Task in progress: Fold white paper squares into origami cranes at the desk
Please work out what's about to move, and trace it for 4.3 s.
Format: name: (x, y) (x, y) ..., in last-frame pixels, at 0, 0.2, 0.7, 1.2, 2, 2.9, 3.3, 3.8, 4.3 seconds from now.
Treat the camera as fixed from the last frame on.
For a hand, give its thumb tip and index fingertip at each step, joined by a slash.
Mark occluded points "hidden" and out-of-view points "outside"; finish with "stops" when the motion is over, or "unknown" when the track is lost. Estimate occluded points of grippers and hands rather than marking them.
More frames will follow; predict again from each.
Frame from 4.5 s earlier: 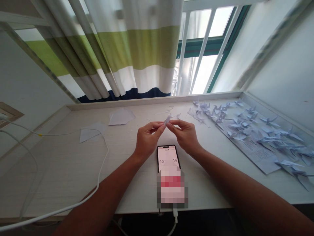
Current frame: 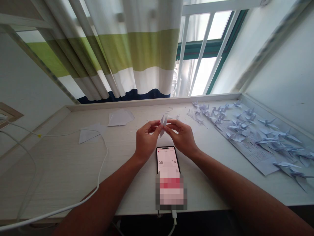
partly folded white paper crane: (163, 125) (163, 129) (166, 130) (165, 130) (166, 131) (165, 133) (166, 136) (161, 132) (160, 133)
left hand: (164, 126)/(162, 121) (163, 126)/(164, 122) (168, 127)/(166, 129) (166, 128)/(167, 133) (168, 128)/(170, 130) (170, 131)/(167, 136) (173, 134)/(171, 138) (165, 128)/(165, 132) (164, 128)/(166, 131)
right hand: (163, 128)/(164, 123) (163, 127)/(162, 127) (167, 125)/(166, 130) (166, 125)/(163, 128) (165, 127)/(164, 127) (164, 127)/(164, 126) (166, 126)/(166, 128) (167, 131)/(163, 127) (162, 139)/(159, 138)

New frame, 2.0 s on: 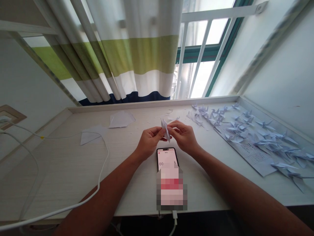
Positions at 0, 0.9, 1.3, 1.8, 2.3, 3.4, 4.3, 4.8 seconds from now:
partly folded white paper crane: (166, 132) (165, 135) (166, 137) (162, 133) (160, 134) (161, 137) (164, 137) (164, 138)
left hand: (169, 129)/(170, 131) (170, 133)/(167, 137) (173, 135)/(171, 139) (166, 129)/(165, 133) (165, 129)/(166, 133) (168, 134)/(161, 138) (167, 128)/(166, 136) (172, 135)/(167, 137)
right hand: (166, 128)/(164, 129) (164, 129)/(164, 127) (166, 127)/(166, 129) (167, 133)/(164, 129) (163, 140)/(160, 139) (163, 142)/(162, 144) (165, 132)/(166, 134) (164, 133)/(166, 134)

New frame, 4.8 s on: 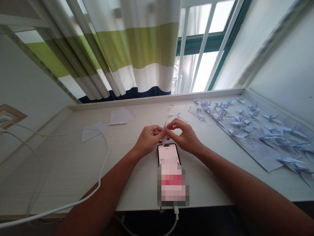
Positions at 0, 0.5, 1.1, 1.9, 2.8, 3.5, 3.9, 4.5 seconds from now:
partly folded white paper crane: (164, 134) (166, 136) (167, 135) (168, 135) (161, 127) (162, 127) (160, 126) (164, 126)
left hand: (172, 131)/(167, 133) (173, 133)/(171, 135) (172, 133)/(171, 132) (173, 133)/(172, 136) (164, 124)/(163, 130) (166, 126)/(164, 130) (165, 125)/(162, 122) (171, 130)/(162, 128)
right hand: (164, 129)/(167, 130) (167, 130)/(167, 129) (168, 125)/(168, 126) (167, 126)/(167, 126) (162, 132)/(166, 135) (165, 130)/(164, 131) (169, 130)/(165, 126) (164, 126)/(170, 124)

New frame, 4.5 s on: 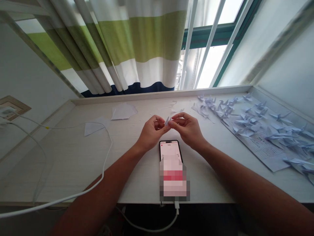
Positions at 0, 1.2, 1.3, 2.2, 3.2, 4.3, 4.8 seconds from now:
partly folded white paper crane: (167, 122) (168, 118) (169, 118) (169, 119) (168, 123) (165, 121) (171, 128)
left hand: (174, 126)/(165, 124) (168, 121)/(167, 120) (170, 122)/(169, 120) (171, 122)/(170, 122) (174, 126)/(172, 130) (169, 122)/(169, 125) (174, 132)/(173, 131)
right hand: (168, 122)/(173, 120) (168, 122)/(168, 124) (168, 122)/(169, 124) (169, 120)/(171, 118) (171, 121)/(167, 116) (167, 131)/(164, 132) (172, 120)/(172, 125)

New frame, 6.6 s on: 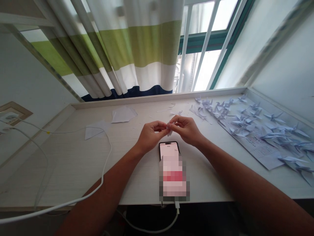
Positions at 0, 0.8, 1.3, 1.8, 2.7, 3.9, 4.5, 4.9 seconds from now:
partly folded white paper crane: (169, 128) (166, 125) (167, 129) (166, 127) (168, 122) (170, 127) (171, 128) (171, 125)
left hand: (173, 130)/(170, 127) (168, 124)/(165, 124) (167, 124)/(167, 122) (165, 121)/(165, 119) (170, 126)/(167, 124) (169, 128)/(168, 126) (172, 131)/(169, 127) (172, 129)/(167, 126)

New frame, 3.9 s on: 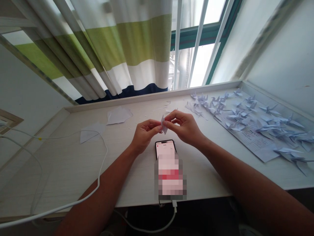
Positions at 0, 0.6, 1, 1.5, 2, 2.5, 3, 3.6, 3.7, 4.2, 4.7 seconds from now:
partly folded white paper crane: (164, 125) (165, 127) (165, 124) (161, 125) (161, 125) (160, 123) (163, 125) (164, 129) (163, 128) (158, 125) (157, 124)
left hand: (163, 127)/(162, 124) (166, 130)/(163, 125) (166, 128)/(162, 124) (167, 130)/(159, 127) (168, 130)/(158, 125) (165, 126)/(162, 118) (166, 129)/(164, 124) (167, 132)/(165, 132) (166, 129)/(164, 130) (162, 124)/(163, 124) (162, 122)/(162, 123)
right hand: (161, 122)/(164, 122) (163, 123)/(165, 122) (165, 121)/(166, 121) (163, 124)/(163, 122) (162, 124)/(163, 125) (165, 120)/(164, 124) (167, 127)/(167, 123) (169, 128)/(168, 129) (168, 128)/(168, 130) (164, 126)/(161, 127) (163, 126)/(159, 127)

